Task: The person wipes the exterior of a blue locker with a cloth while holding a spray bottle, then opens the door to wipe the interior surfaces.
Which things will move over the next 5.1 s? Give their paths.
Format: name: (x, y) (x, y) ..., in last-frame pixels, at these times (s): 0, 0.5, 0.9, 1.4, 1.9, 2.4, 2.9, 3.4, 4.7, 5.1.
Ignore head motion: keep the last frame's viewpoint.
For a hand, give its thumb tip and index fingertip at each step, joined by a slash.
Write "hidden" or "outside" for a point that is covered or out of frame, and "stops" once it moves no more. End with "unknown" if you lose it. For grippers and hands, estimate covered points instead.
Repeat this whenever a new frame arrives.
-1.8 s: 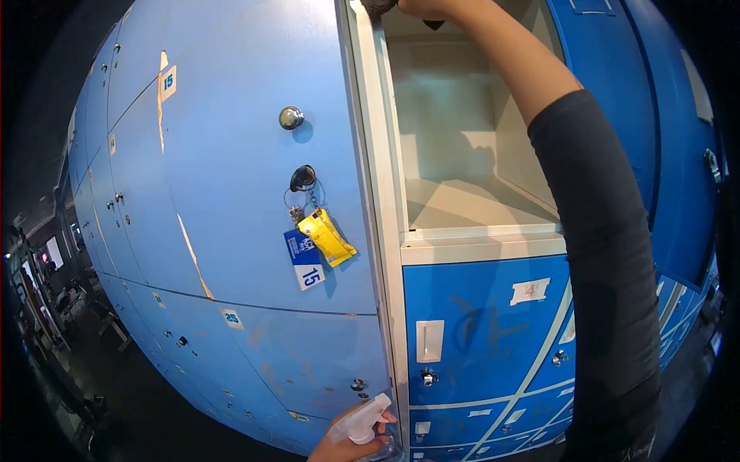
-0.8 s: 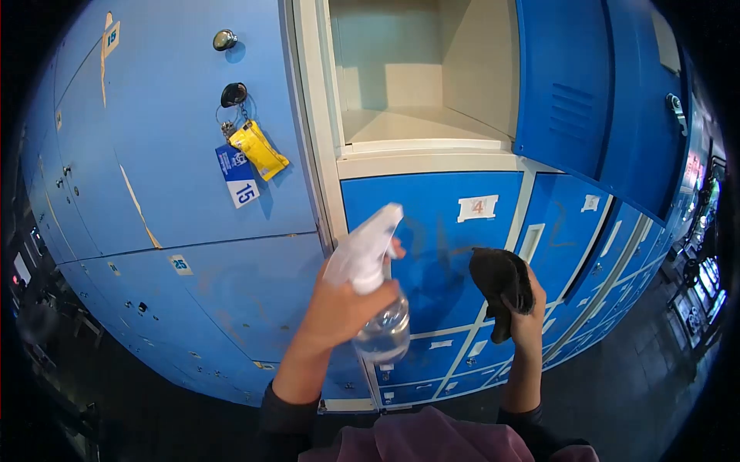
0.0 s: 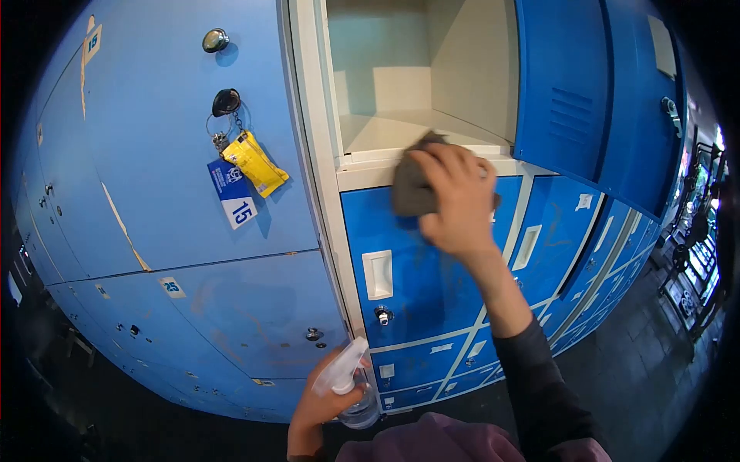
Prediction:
clear spray bottle: (353, 389) (354, 380) (351, 380) (361, 369) (356, 373) (355, 375) (353, 378) (357, 377) (358, 379) (359, 383)
dark gray cloth: (419, 179) (454, 172) (387, 191) (436, 178) (361, 211) (454, 169) (323, 207) (479, 178) (501, 145) (454, 123)
left hand: (366, 387)/(363, 350) (367, 378)/(362, 347) (363, 377)/(359, 347) (374, 368)/(371, 335) (368, 373)/(366, 336) (367, 374)/(366, 341) (365, 379)/(362, 345) (368, 377)/(365, 346) (369, 379)/(367, 343) (374, 382)/(369, 344)
right hand: (429, 209)/(418, 154) (465, 192)/(462, 153) (403, 205)/(385, 160) (445, 194)/(441, 157) (377, 219)/(361, 177) (461, 188)/(464, 153) (342, 231)/(327, 178) (483, 193)/(489, 153) (498, 150)/(504, 110) (458, 131)/(467, 128)

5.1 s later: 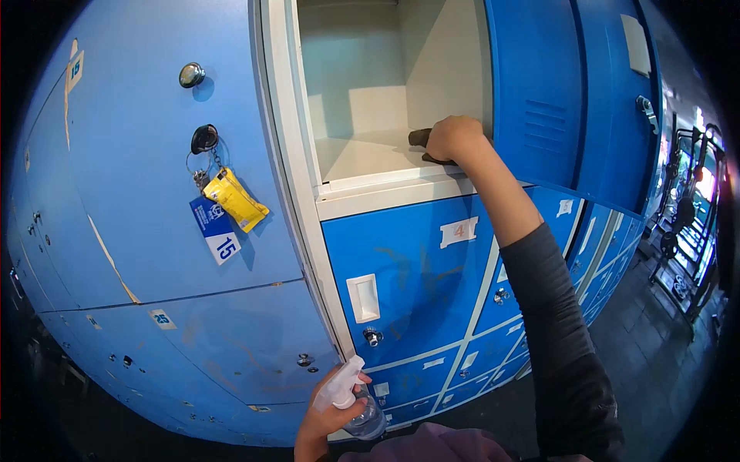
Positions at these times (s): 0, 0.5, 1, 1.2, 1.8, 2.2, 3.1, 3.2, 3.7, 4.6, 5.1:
clear spray bottle: (354, 404) (359, 399) (364, 396) (363, 394) (353, 396) (354, 392) (367, 393) (361, 395) (359, 403) (297, 439) (366, 408)
dark gray cloth: (430, 142) (469, 204) (347, 222) (438, 196) (366, 175) (469, 184) (489, 218) (514, 258) (587, 271) (378, 256) (458, 354)
blue vented locker door: (582, 98) (582, 98) (582, 98) (582, 98) (582, 98) (582, 98) (582, 98) (582, 98) (600, 83) (401, 48) (405, 54)
left hand: (368, 403)/(360, 366) (372, 398)/(367, 363) (376, 398)/(372, 366) (376, 397)/(371, 361) (364, 393)/(357, 355) (367, 394)/(360, 358) (380, 394)/(375, 357) (374, 396)/(367, 358) (371, 404)/(365, 366) (307, 438)/(287, 402) (381, 404)/(358, 359)
right hand: (435, 151)/(444, 146) (484, 196)/(477, 170) (362, 244)/(339, 202) (447, 215)/(443, 175) (343, 179)/(356, 170) (476, 197)/(476, 164) (485, 228)/(495, 201) (514, 252)/(519, 234) (608, 260)/(596, 233) (372, 246)/(396, 173) (475, 331)/(451, 330)

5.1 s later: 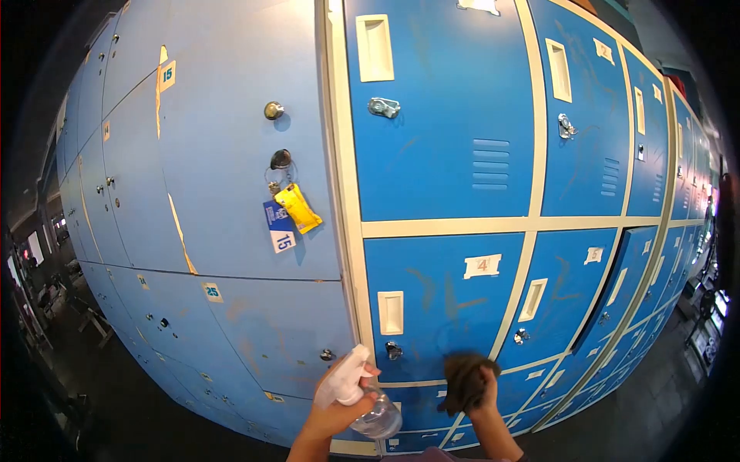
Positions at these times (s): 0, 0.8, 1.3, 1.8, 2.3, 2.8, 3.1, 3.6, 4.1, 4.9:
clear spray bottle: (363, 397) (468, 429) (460, 368) (470, 320) (425, 389) (390, 389) (388, 385) (396, 370) (395, 366) (389, 362)
dark gray cloth: (466, 382) (463, 445) (471, 420) (506, 409) (618, 196) (495, 100) (511, 65) (496, 190) (500, 117) (448, 57)
left hand: (377, 397)/(368, 354) (494, 431)/(479, 402) (472, 358)/(450, 306) (481, 303)/(455, 239) (440, 369)/(428, 347) (414, 373)/(397, 367) (403, 369)/(390, 363) (406, 357)/(398, 345) (402, 353)/(397, 331) (397, 356)/(398, 336)
right hand: (486, 363)/(465, 359) (452, 419)/(437, 418) (484, 400)/(463, 402) (525, 389)/(503, 389) (589, 205)/(623, 166) (475, 110)/(475, 71) (487, 66)/(502, 33) (472, 225)/(468, 175) (467, 138)/(480, 89) (419, 69)/(426, 27)

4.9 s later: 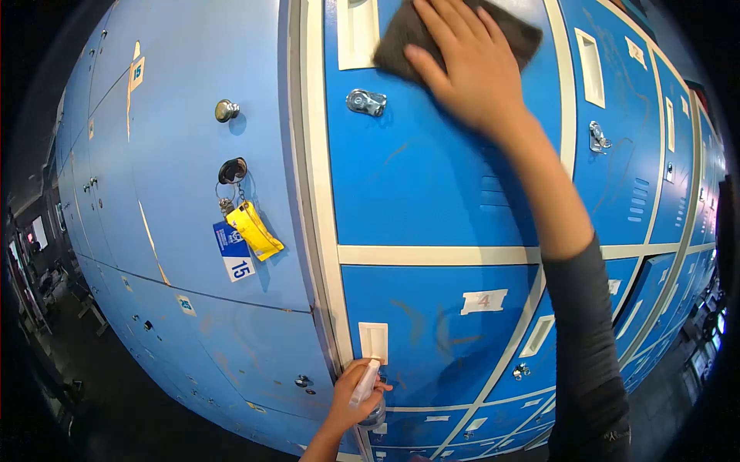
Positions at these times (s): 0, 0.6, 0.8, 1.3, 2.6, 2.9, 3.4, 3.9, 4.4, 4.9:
dark gray cloth: (453, 37) (476, 101) (486, 49) (416, 212) (495, 76) (426, 246) (500, 61) (409, 235) (451, 68) (457, 180)
left hand: (379, 390)/(381, 367) (380, 390)/(381, 374) (379, 390)/(381, 376) (381, 389)/(382, 370) (383, 384)/(376, 362) (383, 383)/(370, 357) stops
right hand: (415, 52)/outside (442, 123)/(447, 62) (452, 60)/(456, 11) (386, 252)/(368, 196) (464, 80)/(473, 31) (395, 291)/(381, 242) (468, 67)/(481, 19) (388, 279)/(365, 230) (413, 87)/(417, 32) (419, 206)/(422, 148)

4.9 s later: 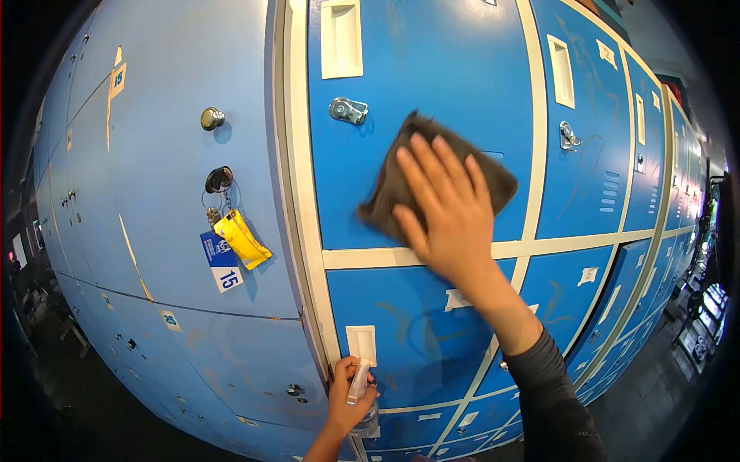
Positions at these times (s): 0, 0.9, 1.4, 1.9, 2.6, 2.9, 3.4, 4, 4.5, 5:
dark gray cloth: (437, 182) (421, 228) (425, 135) (374, 247) (386, 264) (424, 164) (434, 249) (500, 155) (523, 114) (494, 145)
right hand: (402, 209)/(404, 154) (387, 249)/(396, 202) (391, 144)/(402, 95) (342, 274)/(333, 229) (358, 287)/(350, 252) (391, 177)/(395, 130) (401, 275)/(402, 230) (478, 156)/(487, 119) (508, 92)/(518, 66) (469, 144)/(479, 110)

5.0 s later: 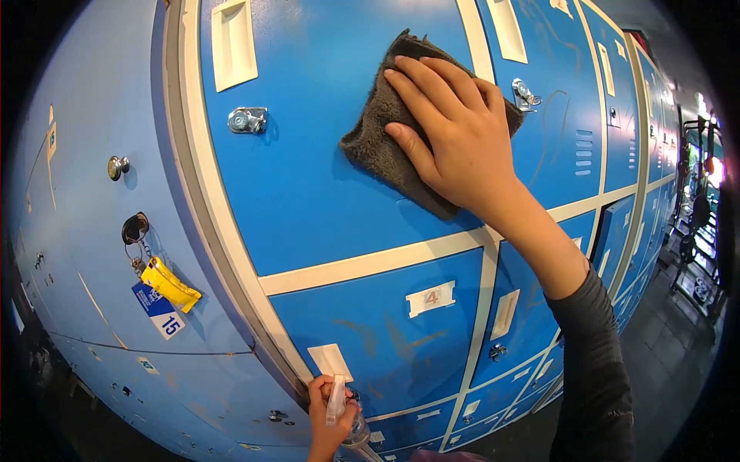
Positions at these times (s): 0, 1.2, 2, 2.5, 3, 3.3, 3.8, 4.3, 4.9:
dark gray cloth: (425, 121) (430, 63) (423, 58) (342, 96) (331, 94) (341, 133) (338, 51) (344, 45) (326, 36)
right hand: (393, 126)/(399, 82) (402, 31)/(410, 1) (385, 56)/(408, 1) (315, 109)/(287, 64) (308, 109)/(284, 61) (329, 153)/(292, 107) (313, 54)/(295, 16) (321, 51)/(296, 11) (310, 52)/(279, 17)

